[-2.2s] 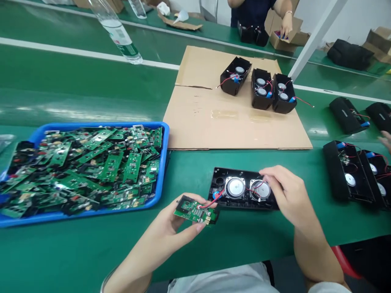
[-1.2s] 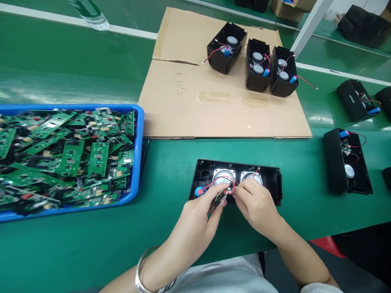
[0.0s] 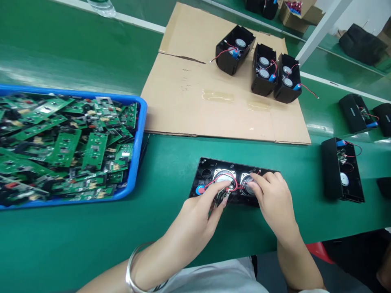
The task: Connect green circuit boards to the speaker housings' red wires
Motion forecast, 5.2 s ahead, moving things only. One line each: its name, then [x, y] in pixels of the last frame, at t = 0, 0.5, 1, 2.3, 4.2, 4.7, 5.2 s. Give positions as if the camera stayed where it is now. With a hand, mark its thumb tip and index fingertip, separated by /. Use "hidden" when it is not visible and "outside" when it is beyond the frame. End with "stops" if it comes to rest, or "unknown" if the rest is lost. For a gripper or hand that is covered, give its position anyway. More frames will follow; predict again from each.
green circuit board: [220, 198] [223, 186] [224, 190] [221, 195] [344, 160] stops
black speaker housing: [235, 50] [235, 50] [235, 50] [235, 50] [235, 50] [236, 53] [225, 119]
left hand: [223, 198]/[232, 186] [225, 191]/[226, 177] [227, 193]/[233, 184] [230, 196]/[240, 186] [237, 58]/[233, 64] [236, 53]/[232, 60] [205, 123]/[208, 125]
right hand: [247, 181]/[248, 176] [241, 189]/[238, 194] [238, 193]/[231, 194] [239, 193]/[235, 198] [384, 180]/outside unknown

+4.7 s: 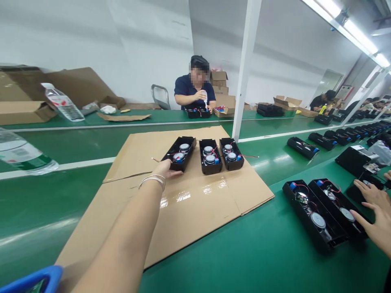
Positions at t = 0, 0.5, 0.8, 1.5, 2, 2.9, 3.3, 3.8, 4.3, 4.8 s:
black speaker housing: [179, 154] [172, 231] outside outside outside stops
left hand: [177, 157]/[177, 160] [144, 257]/[150, 254] outside outside unknown

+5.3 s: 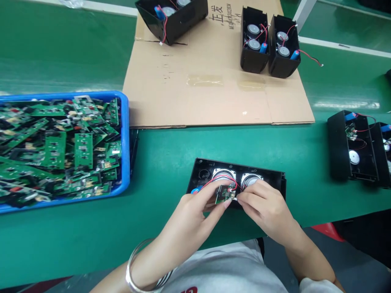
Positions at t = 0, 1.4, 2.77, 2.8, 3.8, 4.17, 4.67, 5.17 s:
green circuit board: [226, 194] [220, 186] [224, 190] [225, 191] [235, 191] [235, 193] [231, 195] [216, 193]
left hand: [231, 202]/[236, 185] [225, 190]/[227, 177] [223, 191]/[231, 179] [223, 191]/[232, 180] [218, 194]/[235, 184] [216, 197]/[236, 187] [225, 198]/[240, 192] [224, 202]/[221, 193]
right hand: [239, 199]/[235, 204] [256, 206]/[247, 209] [240, 187]/[234, 187] [240, 187]/[236, 187] [244, 188]/[232, 185] [242, 187]/[230, 182] [232, 190]/[229, 194] [249, 212]/[242, 173]

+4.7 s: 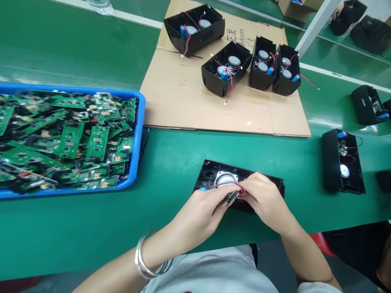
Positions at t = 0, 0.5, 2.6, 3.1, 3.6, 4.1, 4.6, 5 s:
black speaker housing: [239, 186] [241, 189] [360, 176] stops
green circuit board: [232, 198] [218, 194] [347, 152] stops
black speaker housing: [226, 68] [226, 68] hidden [244, 191] stops
green circuit board: hidden hidden outside outside outside [144, 186] [174, 205] [192, 208]
left hand: [231, 197]/[245, 193] [230, 201]/[228, 193] [6, 41]/[43, 53] unknown
right hand: [237, 191]/[233, 195] [248, 215]/[245, 177] unknown

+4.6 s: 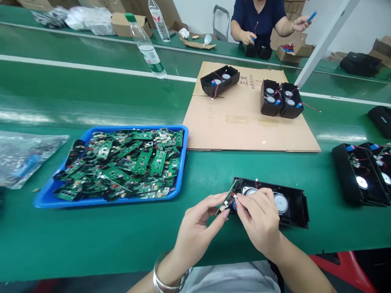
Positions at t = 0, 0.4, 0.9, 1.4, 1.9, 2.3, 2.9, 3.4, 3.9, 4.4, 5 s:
green circuit board: [228, 199] [237, 203] [235, 199] [242, 204] [224, 206] [245, 241] [265, 204] stops
left hand: [227, 212]/[230, 198] [230, 214]/[235, 208] [231, 212]/[232, 207] [235, 220]/[245, 217] [230, 216]/[234, 205] [251, 251]/[254, 238] [261, 207]/[267, 196] [262, 207]/[268, 198] [260, 207]/[267, 199] [263, 205]/[269, 196] [264, 206]/[270, 198]
right hand: [238, 198]/[235, 201] [246, 201]/[241, 210] [246, 203]/[243, 202] [251, 208]/[241, 204] [257, 189]/[258, 194] [271, 191]/[269, 194] [274, 202]/[270, 212] [269, 198]/[274, 215] [267, 203]/[269, 214] [266, 202]/[267, 212] [266, 203]/[270, 216]

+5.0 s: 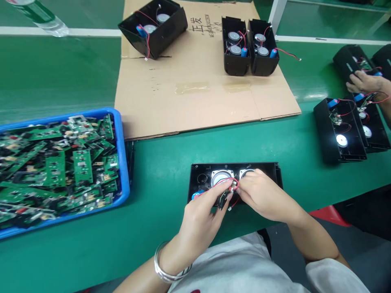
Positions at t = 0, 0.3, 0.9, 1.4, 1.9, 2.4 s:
green circuit board: [224, 196] [223, 197] [228, 201] [228, 209] [220, 194] [219, 192]
left hand: [229, 194]/[235, 183] [227, 195]/[236, 187] [222, 197]/[237, 188] [216, 209]/[236, 199] [221, 192]/[226, 180] [223, 191]/[228, 186]
right hand: [234, 188]/[241, 199] [234, 187]/[240, 195] [238, 189]/[233, 176] [242, 184]/[233, 180] [241, 179]/[234, 182] [231, 185]/[235, 192]

